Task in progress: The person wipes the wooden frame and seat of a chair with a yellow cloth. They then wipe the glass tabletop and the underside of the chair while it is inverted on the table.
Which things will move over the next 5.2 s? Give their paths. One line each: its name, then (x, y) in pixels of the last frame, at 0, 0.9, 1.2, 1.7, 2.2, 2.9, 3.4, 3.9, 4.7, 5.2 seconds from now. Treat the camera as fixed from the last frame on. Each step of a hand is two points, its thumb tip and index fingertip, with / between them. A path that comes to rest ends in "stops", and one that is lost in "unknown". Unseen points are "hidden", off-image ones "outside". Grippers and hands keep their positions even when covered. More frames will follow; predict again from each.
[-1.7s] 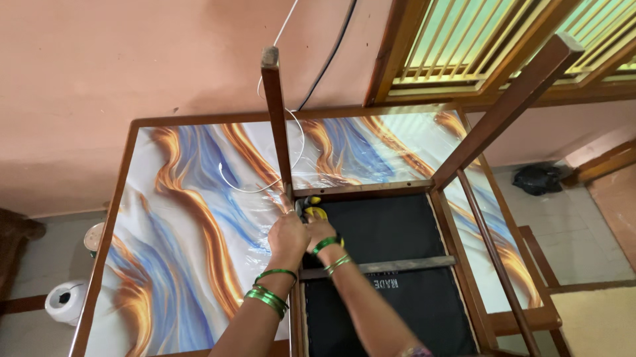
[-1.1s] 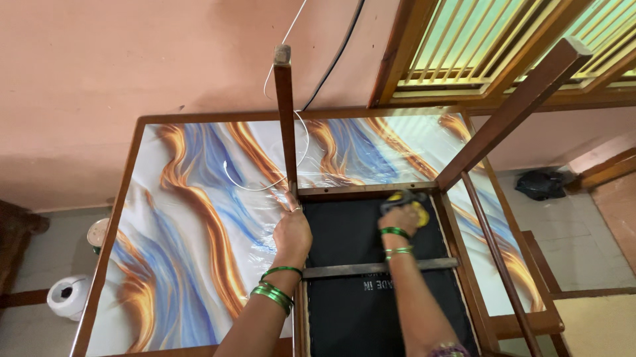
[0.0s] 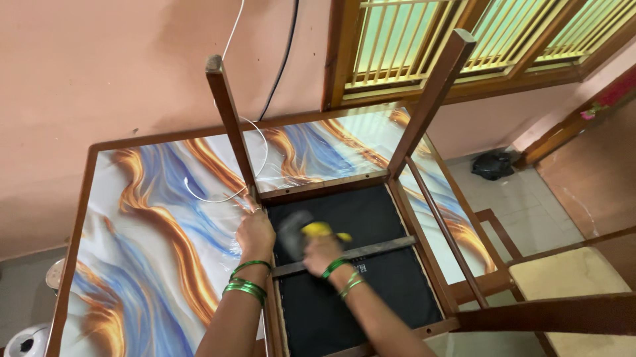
yellow and grey cloth: (305, 233) (290, 229) (285, 182) (346, 183) (284, 188) (308, 185) (299, 239) (355, 199) (294, 255) (322, 241)
right hand: (309, 257)/(314, 250) (290, 229)/(291, 218) (287, 202)/(291, 183) (351, 193)/(355, 177) (285, 201)/(279, 186) (306, 201)/(299, 183) (320, 243)/(308, 242) (347, 219)/(348, 206) (301, 261)/(291, 254) (325, 265)/(316, 254)

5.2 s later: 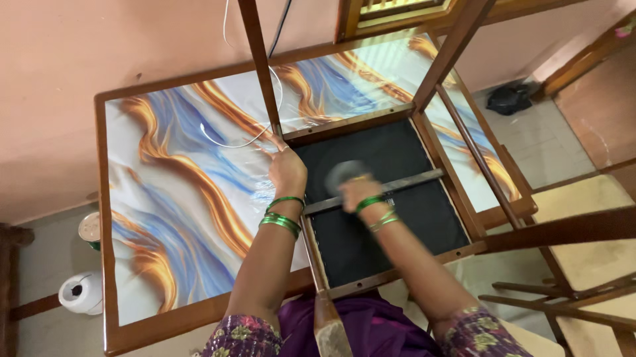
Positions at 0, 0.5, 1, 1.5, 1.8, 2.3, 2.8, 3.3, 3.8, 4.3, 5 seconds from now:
yellow and grey cloth: (349, 179) (433, 202) (331, 232) (399, 227) (339, 242) (403, 206) (410, 206) (336, 242) (401, 206) (409, 164) (345, 156)
left hand: (288, 159)/(267, 135) (294, 166)/(266, 136) (294, 166)/(265, 135) (294, 164)/(266, 135) (298, 166)/(269, 133) (297, 166)/(270, 134) (293, 162)/(267, 133) (295, 164)/(267, 136) (296, 167)/(267, 138) (296, 170)/(268, 138) (293, 172)/(270, 144)
right hand: (353, 201)/(344, 192) (436, 203)/(442, 198) (341, 243)/(340, 231) (383, 242)/(387, 244) (353, 250)/(351, 235) (358, 227)/(374, 200) (416, 214)/(415, 209) (336, 266)/(333, 257) (394, 213)/(398, 208) (411, 170)/(426, 138) (359, 159)/(360, 144)

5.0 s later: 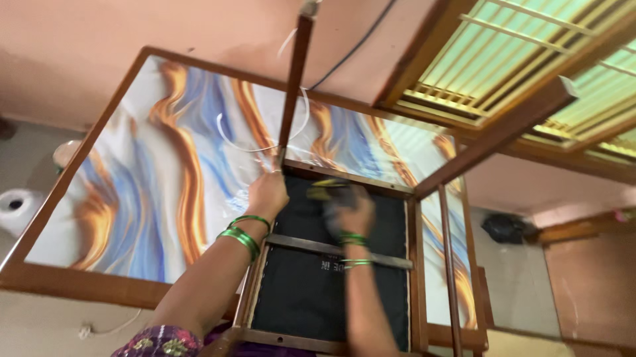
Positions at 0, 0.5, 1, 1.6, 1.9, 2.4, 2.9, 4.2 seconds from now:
yellow and grey cloth: (334, 199) (297, 211) (342, 223) (287, 233) (319, 179) (362, 200) (306, 205) (367, 288)
left hand: (277, 191)/(270, 155) (280, 189)/(271, 155) (281, 191)/(270, 154) (283, 194)/(270, 156) (282, 194)/(271, 156) (282, 195)/(272, 157) (282, 197)/(271, 158) (270, 237)/(253, 196)
right hand: (345, 208)/(353, 195) (311, 216)/(309, 200) (361, 237)/(348, 226) (302, 224)/(294, 215) (333, 191)/(325, 178) (375, 205)/(377, 198) (297, 230)/(293, 218) (353, 294)/(356, 293)

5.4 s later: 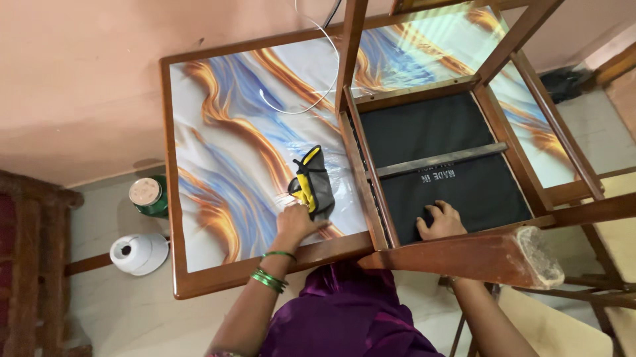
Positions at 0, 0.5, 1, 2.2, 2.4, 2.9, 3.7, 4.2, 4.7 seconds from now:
yellow and grey cloth: (311, 184) (362, 193) (357, 171) (359, 172) (341, 138) (354, 195) (339, 139) (353, 185) (355, 192)
left hand: (326, 224)/(305, 217) (372, 231)/(378, 221) (378, 181)/(368, 151) (376, 166)/(348, 141) (350, 120)/(333, 109) (371, 192)/(357, 176) (357, 127)/(331, 115) (371, 187)/(344, 168) (373, 185)/(342, 166)
right hand: (420, 217)/(429, 205) (425, 217)/(428, 212) stops

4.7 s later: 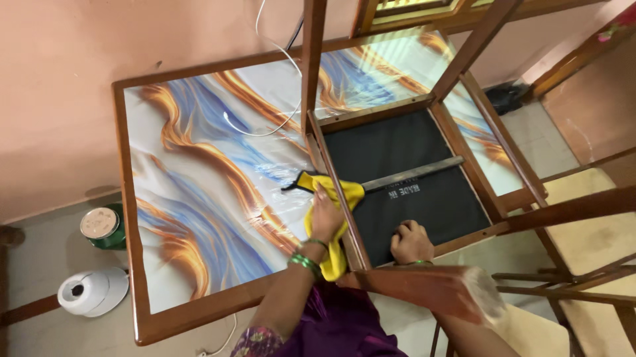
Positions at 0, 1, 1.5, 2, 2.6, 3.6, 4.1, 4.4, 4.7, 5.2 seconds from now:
yellow and grey cloth: (330, 209) (406, 162) (460, 190) (364, 214) (476, 194) (426, 196) (437, 217) (395, 213) (451, 189) (426, 193)
left hand: (347, 202)/(316, 184) (395, 168)/(397, 174) (356, 183)/(323, 150) (337, 176)/(315, 150) (334, 176)/(317, 152) (334, 180)/(316, 155) (333, 178)/(314, 152) (335, 178)/(315, 152) (335, 176)/(317, 151) (339, 180)/(318, 153)
right hand: (398, 233)/(397, 231) (417, 205)/(436, 157) (461, 197)/(465, 181) (373, 242)/(353, 231) (472, 204)/(468, 193) (418, 220)/(399, 205) (414, 230)/(413, 230) (425, 203)/(414, 189) (446, 209)/(445, 189) (453, 189)/(448, 176)

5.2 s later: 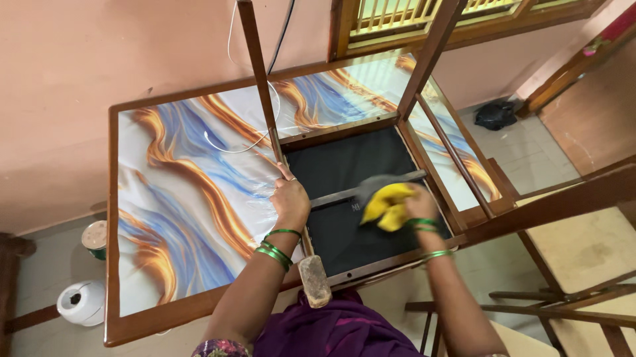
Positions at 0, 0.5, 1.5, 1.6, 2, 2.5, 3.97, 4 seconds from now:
yellow and grey cloth: (386, 201) (322, 243) (333, 150) (378, 132) (302, 178) (319, 158) (350, 153) (366, 150)
right hand: (410, 197)/(406, 184) (337, 242)/(326, 229) (360, 147)/(362, 135) (397, 138)/(401, 125) (311, 179)/(308, 173) (320, 166)/(321, 165) (345, 158)/(348, 158) (354, 150)/(361, 151)

